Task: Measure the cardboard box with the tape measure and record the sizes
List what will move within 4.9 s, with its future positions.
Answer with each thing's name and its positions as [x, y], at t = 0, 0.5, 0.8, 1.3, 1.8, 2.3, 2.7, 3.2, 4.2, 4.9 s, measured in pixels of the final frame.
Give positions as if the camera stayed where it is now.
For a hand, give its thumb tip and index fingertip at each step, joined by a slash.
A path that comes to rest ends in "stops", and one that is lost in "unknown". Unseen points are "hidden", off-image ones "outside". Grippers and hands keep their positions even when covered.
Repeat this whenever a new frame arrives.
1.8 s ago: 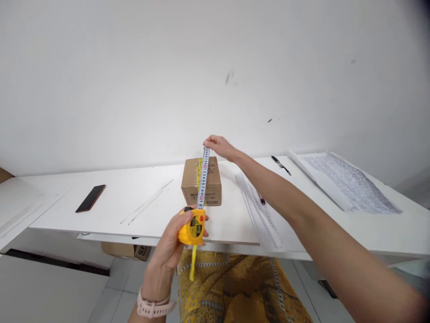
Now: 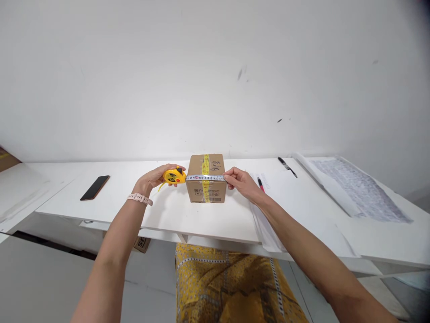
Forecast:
yellow tape measure: [174, 177] [176, 215] [175, 205] [184, 200] [213, 203] [216, 204] [218, 215] [218, 216] [224, 270] [272, 239]
cardboard box with yellow tape: [206, 178] [206, 178] [207, 178] [217, 181] [215, 177] [215, 176] [215, 172] [215, 172] [201, 178] [201, 178]
left hand: [178, 166]/[186, 171] [178, 209]/[191, 202] [173, 196]/[177, 193] [185, 193]/[187, 187] [214, 194]/[213, 189] [220, 196]/[218, 191] [220, 208]/[219, 201] [221, 210]/[220, 202] [227, 271]/[223, 245] [282, 253]/[262, 205]
right hand: [223, 175]/[225, 179] [222, 168]/[219, 168] [223, 192]/[224, 167] [225, 161]/[228, 164] [225, 150]/[228, 160] [216, 150]/[228, 156] [217, 147]/[222, 154] [217, 147]/[225, 155] [258, 168]/[238, 173] [298, 195]/[288, 196]

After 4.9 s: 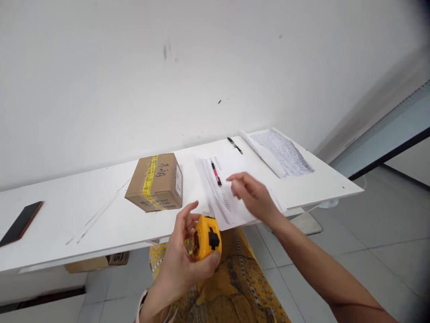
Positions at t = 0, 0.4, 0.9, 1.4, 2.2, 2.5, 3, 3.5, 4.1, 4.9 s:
yellow tape measure: [207, 238] [237, 176] [213, 183] stops
red and black pen: [216, 173] [216, 173] [219, 163] [239, 146] [234, 157] stops
left hand: [216, 249]/[198, 204] [251, 181]/[238, 162] [216, 189]/[216, 175] [218, 187]/[221, 177] stops

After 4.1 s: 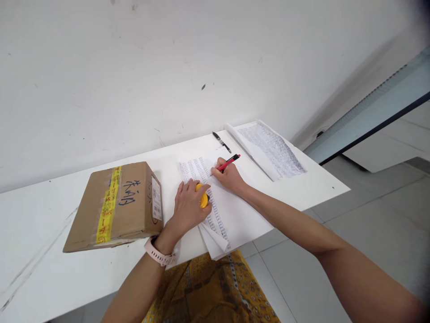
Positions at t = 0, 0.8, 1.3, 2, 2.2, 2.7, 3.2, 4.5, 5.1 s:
yellow tape measure: [203, 196] [203, 197] [202, 197] [203, 211] [191, 250] outside outside outside [16, 259]
red and black pen: [226, 164] [227, 164] [228, 162] [208, 182] stops
left hand: [207, 202]/[209, 187] [206, 202]/[209, 187] [206, 202]/[209, 187] [215, 216]/[189, 183] [207, 257]/[171, 216] outside/[110, 312] outside outside outside/[42, 222]
right hand: [213, 171]/[220, 172] [213, 170]/[220, 171] [215, 166]/[222, 170] [215, 167]/[204, 165] [195, 213]/[191, 218] [88, 251]/[120, 235] [109, 179]/[120, 177] [118, 270]/[140, 255] [115, 250]/[134, 242]

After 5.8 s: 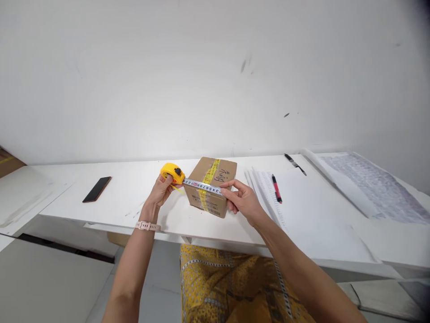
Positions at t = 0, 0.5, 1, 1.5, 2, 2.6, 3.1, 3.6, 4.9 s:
yellow tape measure: [173, 174] [170, 174] [167, 177] [211, 317] [218, 302] [186, 221] [191, 218] [218, 217] [221, 235]
cardboard box with yellow tape: [210, 186] [210, 186] [210, 186] [210, 186] [210, 186] [210, 185] [216, 179] stops
left hand: [173, 175]/[177, 170] [169, 176]/[173, 171] [167, 182]/[169, 174] [212, 296]/[224, 265] [214, 259]/[225, 280] [182, 198]/[189, 203] [190, 187]/[196, 195] [219, 186]/[222, 195] [220, 207]/[226, 216]
right hand: [220, 189]/[220, 190] [219, 191]/[220, 191] [224, 191]/[229, 197] [241, 227]/[248, 233] [233, 225]/[234, 228] [220, 205]/[221, 174] [223, 160]/[225, 158] [225, 160]/[223, 156] [226, 159]/[214, 157]

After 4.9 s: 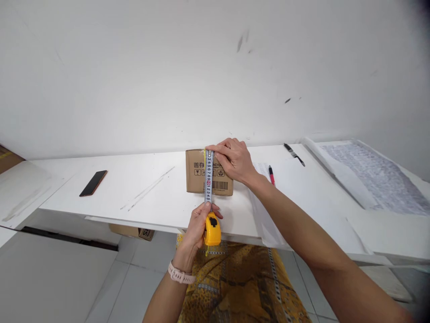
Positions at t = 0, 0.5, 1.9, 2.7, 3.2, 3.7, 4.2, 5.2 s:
yellow tape measure: [212, 229] [209, 268] [233, 300] [207, 161] [199, 161] stops
red and black pen: [271, 177] [271, 177] [271, 177] [286, 166] [306, 161] [300, 171] [301, 167] [297, 166]
left hand: [211, 201]/[217, 210] [208, 231]/[213, 246] outside/[230, 244] [227, 161]/[217, 142] [291, 205]/[285, 186] [296, 223]/[284, 186] stops
right hand: [218, 152]/[206, 150] [210, 186]/[203, 179] [310, 260]/[293, 241] [287, 159]/[280, 154] [298, 148]/[283, 158] [274, 167]/[279, 167] [276, 165]/[283, 169] [278, 170]/[287, 173]

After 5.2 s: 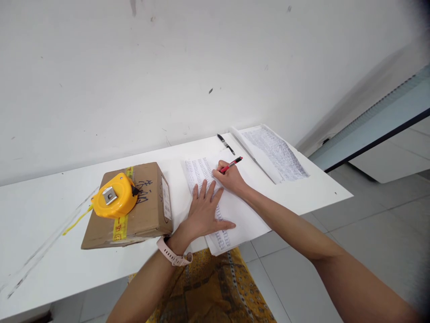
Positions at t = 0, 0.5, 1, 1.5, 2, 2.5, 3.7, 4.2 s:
red and black pen: [228, 166] [229, 165] [230, 165] [229, 165] [230, 165] [230, 164] hidden [221, 180]

